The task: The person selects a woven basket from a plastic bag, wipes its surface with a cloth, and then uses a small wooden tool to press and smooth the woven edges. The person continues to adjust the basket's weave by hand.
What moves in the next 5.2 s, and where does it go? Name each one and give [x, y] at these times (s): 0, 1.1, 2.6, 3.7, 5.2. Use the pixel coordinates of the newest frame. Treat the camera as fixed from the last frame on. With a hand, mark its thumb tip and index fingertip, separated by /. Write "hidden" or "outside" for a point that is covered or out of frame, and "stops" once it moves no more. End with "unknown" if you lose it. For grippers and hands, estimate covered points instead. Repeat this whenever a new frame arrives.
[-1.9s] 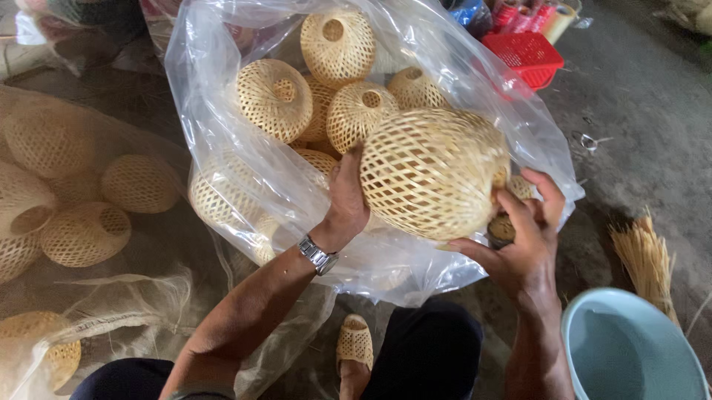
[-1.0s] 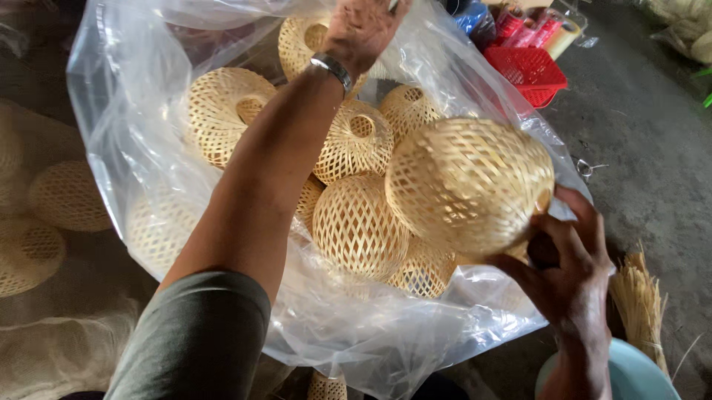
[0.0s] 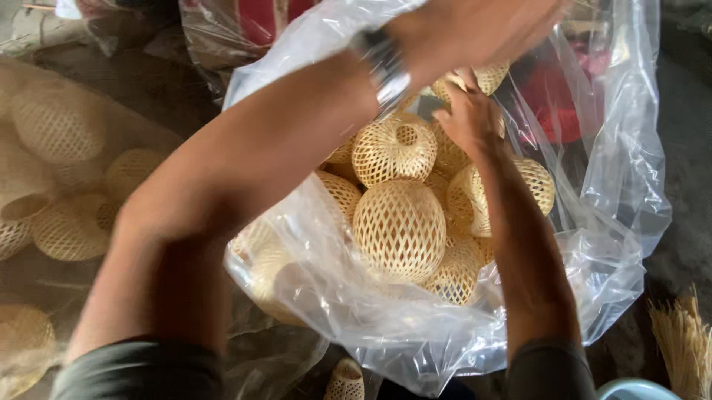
woven bamboo basket with small opening: [473, 76] hidden hidden [519, 73] [519, 73]
woven bamboo basket with wide opening: hidden hidden [135, 391] [267, 312] [465, 187]
small wooden tool: hidden hidden hidden outside [530, 318]
large clear plastic bag: [451, 200] [312, 240] stops
white mesh sack: [78, 222] [67, 264] outside outside outside
left hand: [444, 27]/[445, 14] [131, 294]/[125, 293] [116, 366]/[99, 345] outside/[139, 308] [319, 390]/[285, 322]
right hand: [438, 113]/[450, 78] [325, 336]/[328, 304] outside/[337, 363] outside/[349, 340] [498, 281]/[525, 244]

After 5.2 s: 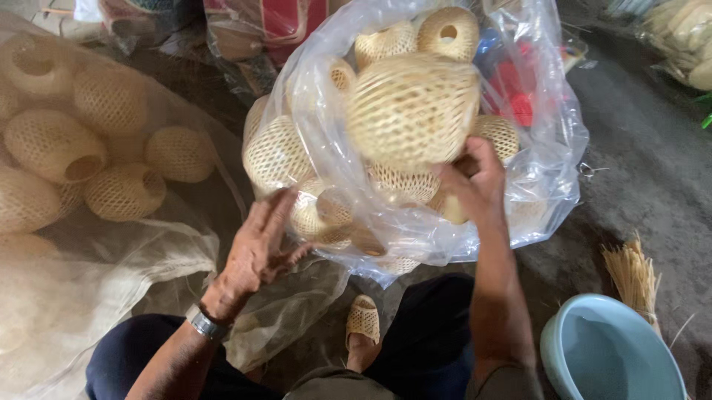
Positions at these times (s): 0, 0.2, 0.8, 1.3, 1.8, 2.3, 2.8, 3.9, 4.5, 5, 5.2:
woven bamboo basket with wide opening: [414, 111] [486, 73] [475, 102] stops
oval woven bamboo basket: hidden hidden hidden outside outside outside outside [139, 251] [234, 237] [287, 241] [281, 233]
small wooden tool: [458, 194] [447, 201] [412, 223] hidden hidden hidden hidden [345, 303] [334, 295] [336, 282] [325, 278]
white mesh sack: [111, 206] [111, 206] [111, 206] [112, 237] [126, 260] [123, 266] [117, 276] outside stops
left hand: [315, 246]/[293, 186] [333, 248]/[330, 197] [106, 258]/[99, 227] [177, 277]/[169, 271] [109, 272]/[94, 270] [104, 313]/[88, 313] [20, 353]/[1, 355] [59, 249]/[68, 189] [166, 222]/[189, 192] [285, 309]/[208, 218] [289, 300]/[213, 219]
right hand: [436, 168]/[453, 146] [468, 121]/[492, 90] [406, 188]/[404, 176] [320, 290]/[316, 267] [337, 307]/[334, 283] [335, 310]/[336, 286] [342, 324]/[336, 293] [310, 286]/[303, 261] [304, 278]/[315, 223] [335, 209]/[313, 204] [326, 212]/[307, 199]

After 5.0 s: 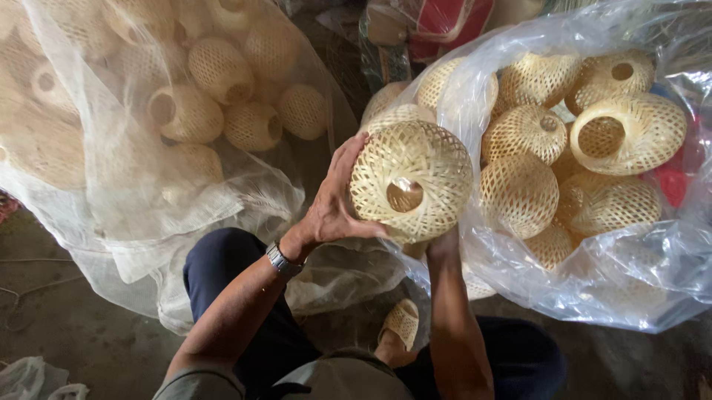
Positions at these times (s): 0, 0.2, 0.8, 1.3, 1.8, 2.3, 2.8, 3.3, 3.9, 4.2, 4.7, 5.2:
oval woven bamboo basket: [411, 181] [406, 173] [398, 179] [386, 174] [386, 186] [457, 166] [455, 148] [449, 145] [439, 146] stops
small wooden tool: [415, 248] [407, 240] [400, 251] [474, 223] [425, 195] [457, 189] [440, 196] [428, 193] [428, 194] [428, 194] [435, 189] [436, 191]
left hand: [382, 239]/[357, 136] [388, 234]/[360, 139] [383, 237]/[359, 139] [388, 228]/[370, 148] [391, 233]/[382, 159] [410, 231]/[405, 149] [401, 224]/[411, 165] [401, 217]/[410, 167] [393, 212]/[408, 164] [398, 215]/[410, 166] [394, 212]/[405, 160] [393, 212]/[405, 160]
right hand: [442, 181]/[420, 171] [435, 181]/[418, 164] [418, 207]/[399, 209] [508, 216]/[509, 213] [414, 189]/[426, 175] [465, 190]/[477, 178] [443, 194]/[452, 187] [447, 188]/[434, 193] [436, 187]/[428, 185] [435, 189]/[429, 187] [452, 188]/[441, 189] [451, 191]/[443, 190]

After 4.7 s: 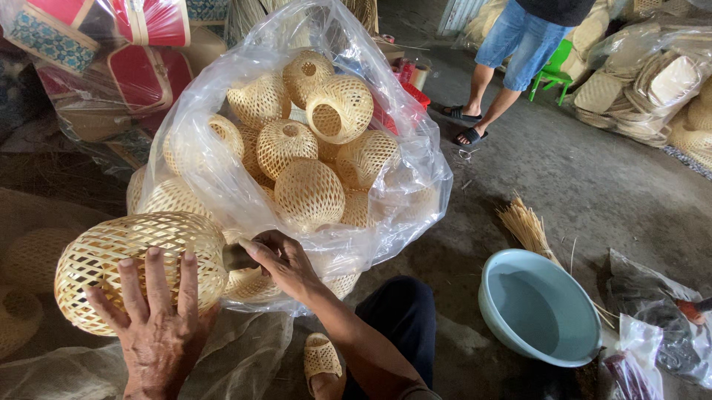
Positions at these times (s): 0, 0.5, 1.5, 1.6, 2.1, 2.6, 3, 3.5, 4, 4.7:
oval woven bamboo basket: [140, 273] [142, 273] [100, 220] [129, 222] [169, 228] [182, 221] [192, 223] [199, 212] [199, 217] [198, 218]
small wooden tool: [239, 257] [242, 256] [343, 228] [350, 231] [323, 294] [287, 273] [272, 284] [272, 268] [270, 258] [270, 258]
left hand: [221, 302]/[187, 257] [220, 303]/[186, 258] [183, 264]/[89, 206] [197, 267]/[103, 211] [216, 277]/[110, 227] [217, 289]/[83, 241] [228, 292]/[107, 239] [210, 283]/[152, 236] [187, 266]/[187, 254] [187, 270]/[187, 261]
right hand: [249, 247]/[248, 249] [251, 249]/[250, 249] [372, 214]/[359, 222] [376, 214]/[360, 225] [306, 261]/[295, 241] [262, 260]/[270, 203] [249, 268]/[258, 203] [243, 272]/[277, 202] [235, 277]/[270, 206] [237, 270]/[268, 205]

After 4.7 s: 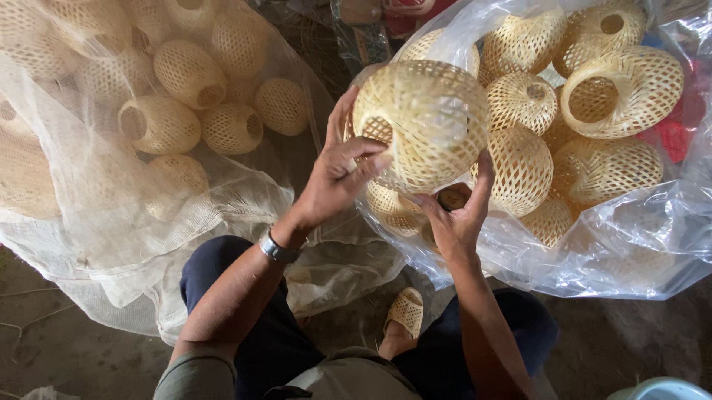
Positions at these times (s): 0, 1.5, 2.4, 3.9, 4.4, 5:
oval woven bamboo basket: [419, 126] [423, 128] [404, 136] [379, 126] [372, 133] [371, 133]
small wooden tool: [451, 201] [442, 215] [431, 242] [412, 260] [412, 263] [411, 274]
left hand: [387, 166]/[390, 158] [405, 195]/[400, 145] [394, 196]/[389, 181] [393, 198]/[378, 191] [393, 212]/[377, 194] [394, 229]/[371, 214]
right hand: [417, 192]/[481, 150] [433, 198]/[486, 155] [430, 201]/[471, 147] [388, 241]/[404, 186] [383, 251]/[411, 195] [383, 271]/[411, 215]

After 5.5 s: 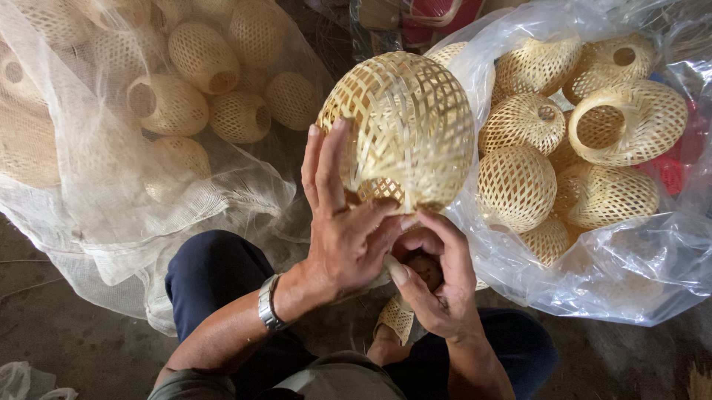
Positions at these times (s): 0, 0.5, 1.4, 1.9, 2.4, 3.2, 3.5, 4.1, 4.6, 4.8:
oval woven bamboo basket: [395, 132] [421, 149] [394, 134] [387, 132] [387, 130] [398, 136] [394, 135] [381, 132] [383, 133] [386, 135]
small wooden tool: [422, 272] [429, 264] [433, 259] [427, 257] [423, 255] [432, 255] [431, 251] [430, 245] [444, 240] [443, 239]
left hand: [411, 215]/[401, 206] [412, 227]/[400, 208] [404, 211]/[396, 198] [408, 212]/[393, 200] [406, 208]/[393, 197] [407, 216]/[393, 206] stops
right hand: [397, 265]/[423, 214] [439, 220]/[485, 173] [408, 243]/[428, 212] [407, 245]/[424, 200] [401, 244]/[418, 202] [413, 244]/[430, 200] [411, 241]/[426, 201] [412, 238]/[420, 195] [419, 227]/[432, 186] [418, 232]/[429, 191]

